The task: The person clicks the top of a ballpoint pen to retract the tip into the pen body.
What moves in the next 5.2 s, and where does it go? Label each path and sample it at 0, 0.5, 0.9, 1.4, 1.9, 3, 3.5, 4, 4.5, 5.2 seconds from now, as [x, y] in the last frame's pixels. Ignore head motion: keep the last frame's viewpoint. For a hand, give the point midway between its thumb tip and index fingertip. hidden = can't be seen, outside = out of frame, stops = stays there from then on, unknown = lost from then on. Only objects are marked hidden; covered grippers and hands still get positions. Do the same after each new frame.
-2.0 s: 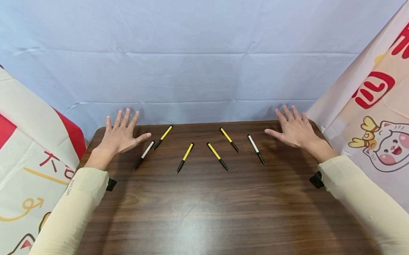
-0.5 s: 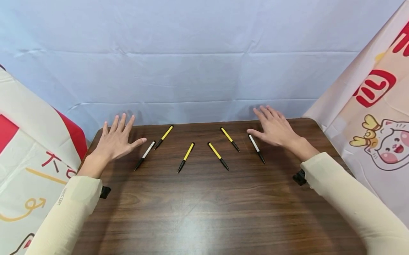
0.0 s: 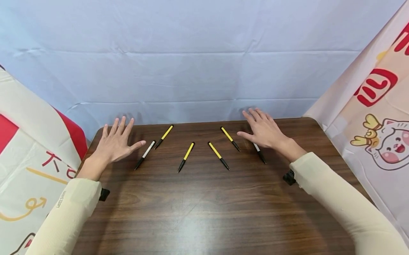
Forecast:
right hand: [246, 122] [239, 124] [231, 125] [220, 128] [209, 131] [190, 133] [180, 133] [172, 134] [166, 132] [162, 132]

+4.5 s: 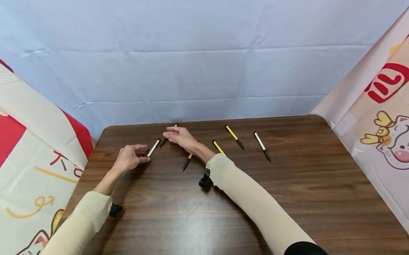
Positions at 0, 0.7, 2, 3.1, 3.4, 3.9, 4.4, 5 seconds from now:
right hand: [170, 131] [167, 130] [164, 134] [161, 133] [161, 132] [160, 133] [158, 135] [156, 137]

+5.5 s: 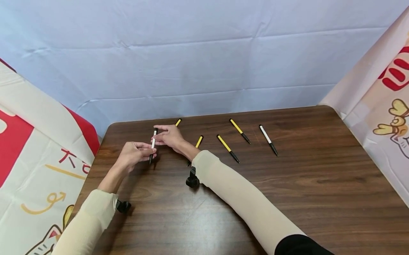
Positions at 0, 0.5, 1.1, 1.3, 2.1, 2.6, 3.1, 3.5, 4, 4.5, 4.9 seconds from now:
white and black ballpoint pen: [153, 147] [152, 151] [151, 154] [151, 155] [150, 157] [149, 160] stops
yellow and black ballpoint pen: [177, 123] [177, 123] [177, 123] [177, 123] [177, 123] [177, 123] [177, 123] [177, 123] [168, 134] stops
left hand: [160, 149] [159, 154] [158, 157] [158, 157] [156, 159] [155, 147] [163, 135] [168, 134] [173, 136] stops
right hand: [158, 132] [158, 136] [157, 140] [157, 142] [157, 144] [165, 134] [180, 122] [185, 120] stops

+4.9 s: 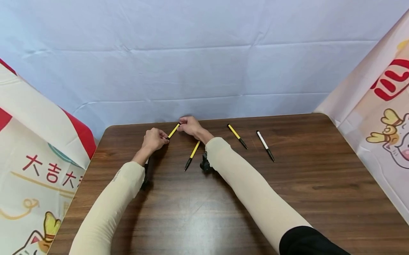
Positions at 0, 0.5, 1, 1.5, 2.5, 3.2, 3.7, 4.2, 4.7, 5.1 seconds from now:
yellow and black ballpoint pen: [171, 135] [172, 135] [175, 136] [177, 135] [175, 138] [174, 141] [172, 143] [170, 151] [170, 156] [170, 158]
left hand: [173, 140] [174, 141] [177, 140] [180, 140] [179, 143] [177, 146] [174, 150] [172, 158] [171, 162] [172, 163]
right hand: [183, 124] [183, 124] [183, 122] [182, 120] [175, 125] [174, 127] [172, 130] [170, 138] [171, 142] [171, 144]

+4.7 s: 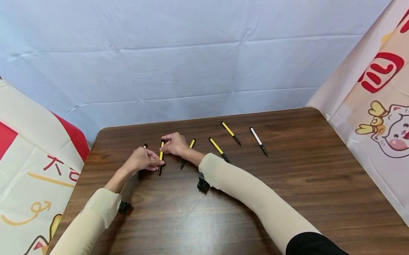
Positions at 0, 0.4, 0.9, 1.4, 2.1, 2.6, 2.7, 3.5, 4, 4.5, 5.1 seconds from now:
yellow and black ballpoint pen: [161, 157] [161, 159] [160, 160] [163, 147] stops
left hand: [167, 162] [167, 164] [166, 165] [163, 156] [175, 152] [184, 156] [186, 156] [190, 157] stops
right hand: [165, 143] [166, 144] [166, 145] [173, 142] [193, 136] [198, 136] [199, 137] [197, 142] [197, 142] [196, 141] [191, 139]

